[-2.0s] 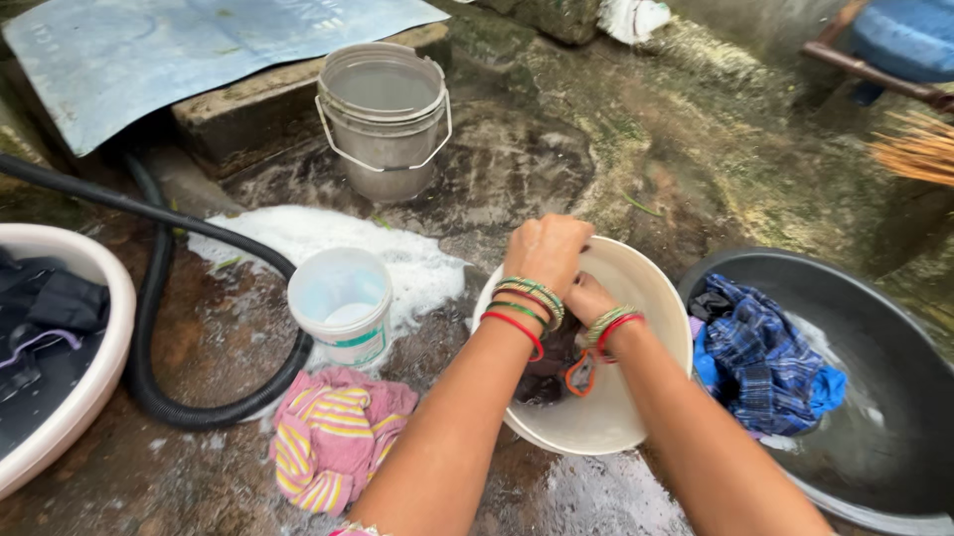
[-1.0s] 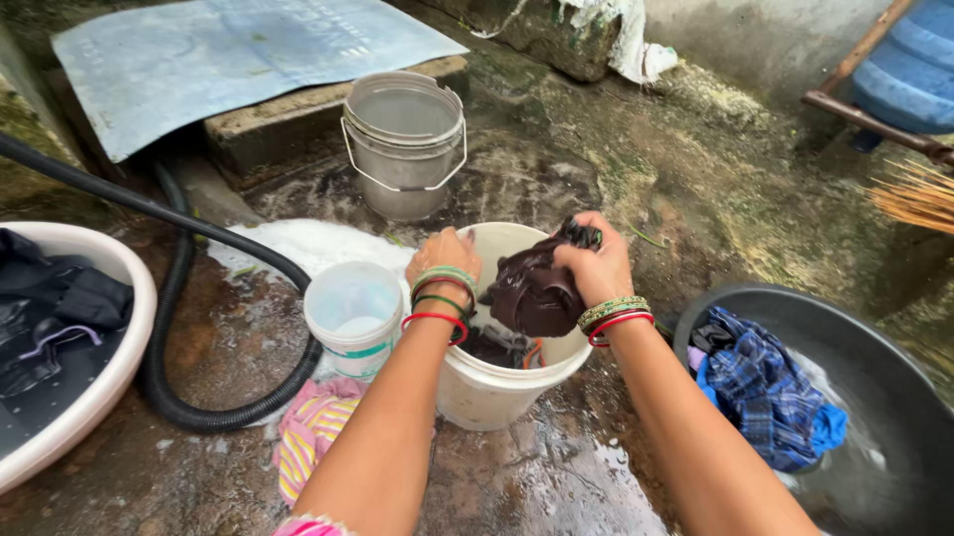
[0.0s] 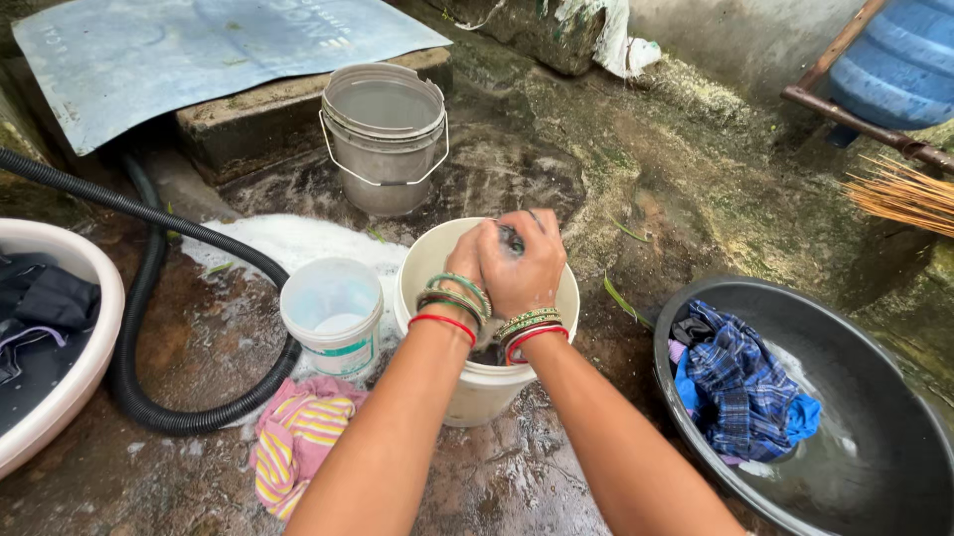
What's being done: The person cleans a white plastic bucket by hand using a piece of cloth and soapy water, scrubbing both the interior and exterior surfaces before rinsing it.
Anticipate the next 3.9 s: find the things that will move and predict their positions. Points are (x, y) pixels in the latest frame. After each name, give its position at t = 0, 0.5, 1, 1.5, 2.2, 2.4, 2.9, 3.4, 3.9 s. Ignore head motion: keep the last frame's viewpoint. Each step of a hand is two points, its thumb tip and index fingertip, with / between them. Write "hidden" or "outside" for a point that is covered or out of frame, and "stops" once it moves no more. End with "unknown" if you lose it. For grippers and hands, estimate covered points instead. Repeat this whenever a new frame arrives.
large white plastic bucket: (483, 322) (483, 322) (483, 322) (498, 314) (588, 367) (581, 370) (587, 367) (584, 365) (498, 332)
brown garment: (510, 241) (607, 240) (759, 396) stops
bundle of dark and grey clothes with orange trim: (489, 353) (489, 353) (489, 353) (489, 353) (553, 353) (533, 406) (538, 396) (531, 391) (510, 299)
left hand: (482, 219)/(500, 228) (569, 171)/(563, 216) (604, 220)/(606, 234) (430, 249)/(420, 238) (562, 274)/(582, 265) (544, 280)/(576, 261) (555, 273)/(579, 256) (550, 268)/(575, 253) (483, 229)/(471, 237)
right hand: (490, 225)/(501, 223) (631, 201)/(599, 203) (750, 316)/(736, 296) (482, 322)/(484, 308) (506, 373)/(523, 336) (515, 396)/(517, 367) (513, 371)/(521, 354) (531, 381)/(525, 351) (512, 288)/(523, 233)

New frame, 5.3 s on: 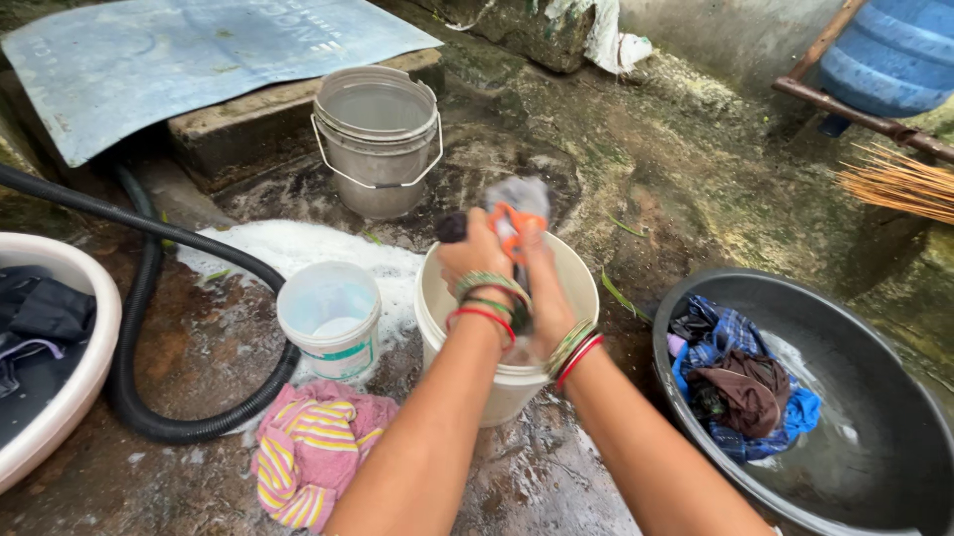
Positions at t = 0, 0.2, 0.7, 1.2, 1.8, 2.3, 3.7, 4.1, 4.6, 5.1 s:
large white plastic bucket: (504, 328) (504, 328) (504, 328) (504, 328) (505, 319) (556, 351) (481, 294) (513, 256) (573, 228) (571, 211)
bundle of dark and grey clothes with orange trim: (504, 238) (510, 229) (679, 230) (737, 357) (736, 377) stops
small white tub with teal label: (329, 320) (329, 320) (329, 320) (329, 320) (329, 320) (329, 320) (320, 320) (413, 318) (466, 315) (477, 321)
left hand: (481, 210)/(483, 236) (482, 213)/(482, 245) (689, 226)/(652, 222) (712, 269)/(701, 266) (429, 266)/(430, 255) (527, 257)/(553, 236) (323, 331)/(266, 328) (390, 319)/(367, 284) (458, 303)/(432, 271) (463, 307)/(438, 275)
right hand: (534, 223)/(506, 227) (534, 220)/(512, 221) (717, 234)/(679, 219) (717, 389)/(752, 342) (494, 321)/(486, 310) (550, 348)/(545, 329) (548, 274)/(545, 277) (548, 249)/(571, 249) (573, 244)/(604, 243) (563, 254)/(590, 244)

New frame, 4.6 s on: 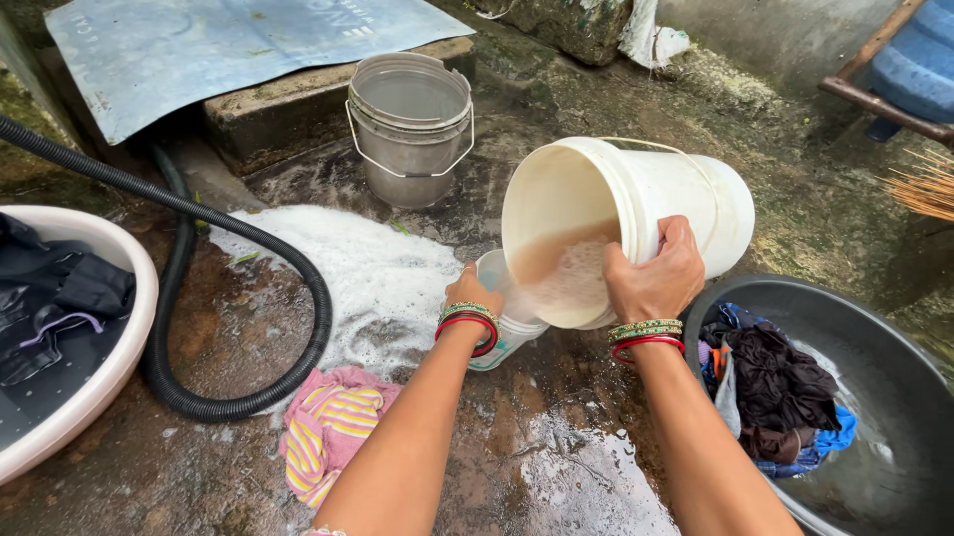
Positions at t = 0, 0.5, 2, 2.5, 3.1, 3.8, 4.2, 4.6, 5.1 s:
large white plastic bucket: (623, 226) (621, 209) (556, 167) (318, 296) (311, 298) (266, 322) (220, 346) (242, 360) (230, 369)
small white tub with teal label: (501, 308) (513, 314) (591, 338) stops
pink cloth with yellow stripes: (334, 432) (334, 432) (334, 432) (334, 432) (387, 449) (398, 489) (399, 503) (411, 406) (352, 421)
left hand: (493, 295)/(468, 263) (498, 299)/(474, 267) (531, 286)/(452, 220) (345, 310)/(300, 268) (312, 286)/(251, 271) (276, 302)/(219, 281) (221, 306)/(161, 294) (247, 302)/(195, 293) (236, 267)/(230, 264)
right hand: (622, 243)/(654, 243) (611, 252)/(640, 244) (618, 181)/(623, 200) (435, 249)/(428, 266) (433, 386)/(437, 385) (476, 373)/(481, 371) (417, 427)/(423, 426) (486, 296)/(479, 328) (290, 336)/(297, 306)

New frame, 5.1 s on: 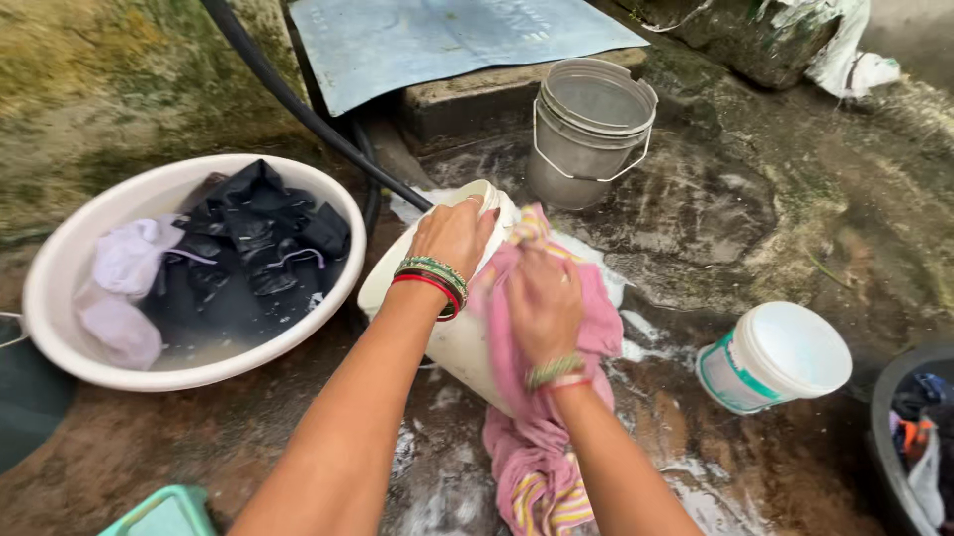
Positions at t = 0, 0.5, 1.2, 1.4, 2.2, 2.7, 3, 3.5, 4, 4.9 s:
pink cloth with yellow stripes: (552, 365) (559, 356) (571, 368) (558, 394) (546, 365) (567, 351) (566, 390) (554, 387) (562, 369) (553, 396)
left hand: (485, 210)/(471, 209) (524, 209)/(513, 205) (514, 231)/(505, 221) (500, 252)/(499, 228) (442, 222)/(430, 225) (462, 213)/(449, 213) (489, 261)/(473, 241) (482, 225)/(463, 224) (472, 212)/(450, 213) (496, 268)/(479, 234)
right hand: (515, 279)/(521, 254) (536, 281)/(538, 290) (566, 262)/(568, 264) (568, 243)/(567, 248) (488, 309)/(490, 286) (507, 275)/(513, 254) (522, 231)/(518, 239) (545, 290)/(550, 280) (506, 298)/(517, 278) (554, 254)/(554, 259)

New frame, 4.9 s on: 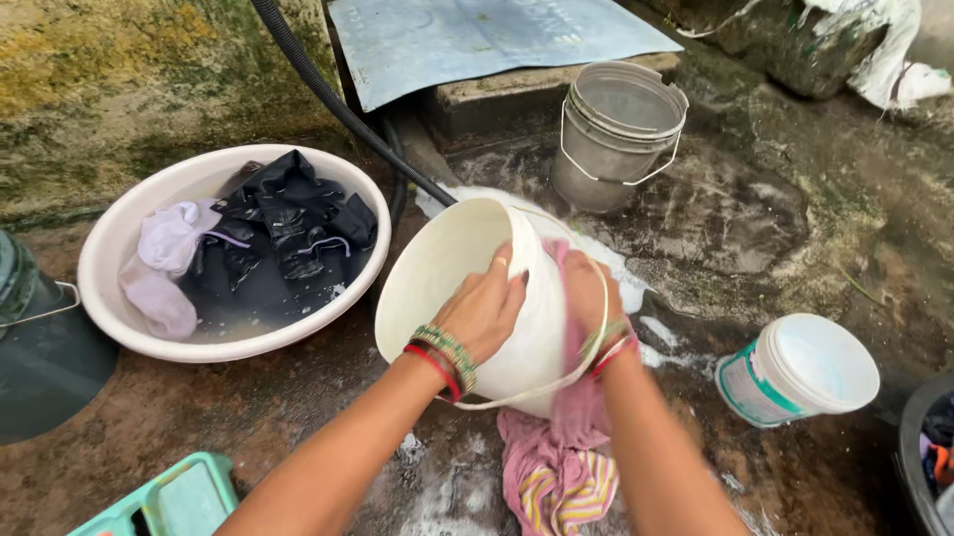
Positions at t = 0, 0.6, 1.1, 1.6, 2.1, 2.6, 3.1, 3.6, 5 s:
large white plastic bucket: (484, 305) (469, 314) (462, 301) (464, 303) (484, 304) (470, 318) (483, 309) (520, 318) (502, 305)
pink cloth with yellow stripes: (566, 409) (570, 409) (566, 358) (570, 369) (577, 391) (555, 427) (577, 396) (577, 421) (558, 384)
left hand: (517, 279)/(503, 247) (498, 253)/(484, 261) (475, 248)/(462, 238) (469, 248)/(455, 232) (509, 254)/(497, 231) (511, 276)/(499, 253) (493, 233)/(470, 231) (498, 272)/(485, 267) (493, 267)/(468, 236)
right hand: (574, 271)/(574, 276) (535, 295)/(537, 276) (492, 308)/(504, 267) (520, 304)/(529, 277) (545, 236)/(532, 226) (547, 270)/(545, 257) (525, 333)/(531, 290) (611, 279)/(621, 282) (545, 264)/(542, 263)

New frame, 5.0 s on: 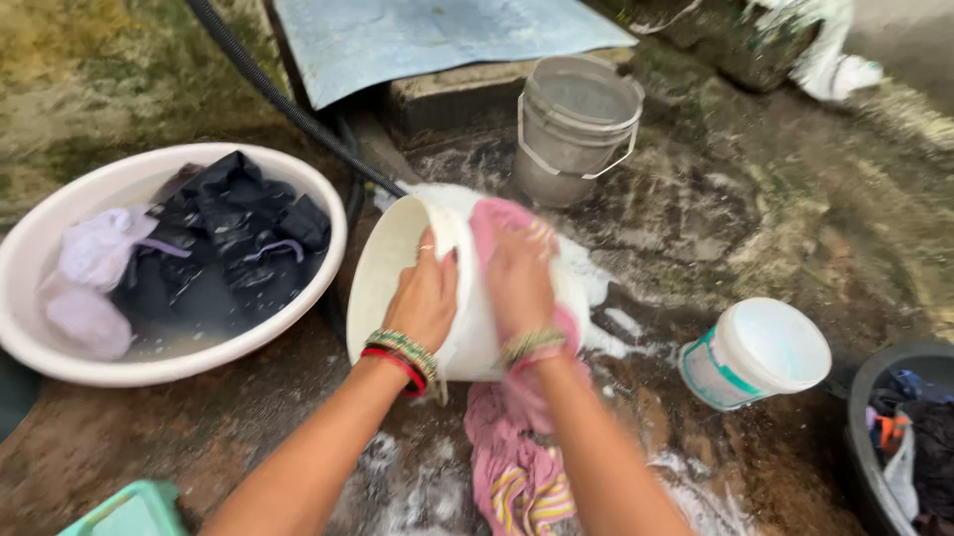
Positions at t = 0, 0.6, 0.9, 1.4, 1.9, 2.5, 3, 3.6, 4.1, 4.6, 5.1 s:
large white plastic bucket: (462, 295) (470, 288) (481, 297) (463, 296) (452, 293) (459, 293) (470, 291) (486, 276) (464, 280) (447, 286) (424, 313)
pink cloth with yellow stripes: (522, 372) (528, 383) (549, 409) (530, 388) (518, 395) (536, 395) (548, 388) (542, 393) (530, 397) (529, 396) (516, 413)
left hand: (451, 256)/(426, 224) (461, 251)/(437, 220) (471, 272)/(445, 236) (460, 290)/(439, 251) (448, 257)/(434, 249) (462, 265)/(448, 253) (529, 272)/(516, 269) (549, 252)/(535, 255) (526, 264)/(517, 262) (492, 260)/(486, 260) (469, 237)/(460, 247)
right hand: (506, 251)/(503, 250) (504, 297)/(509, 271) (591, 269)/(592, 273) (507, 232)/(503, 221) (527, 280)/(526, 257) (559, 260)/(556, 247) (559, 204)/(552, 194) (572, 251)/(571, 242) (558, 231)/(557, 241) (529, 226)/(528, 224) (503, 251)/(499, 242)

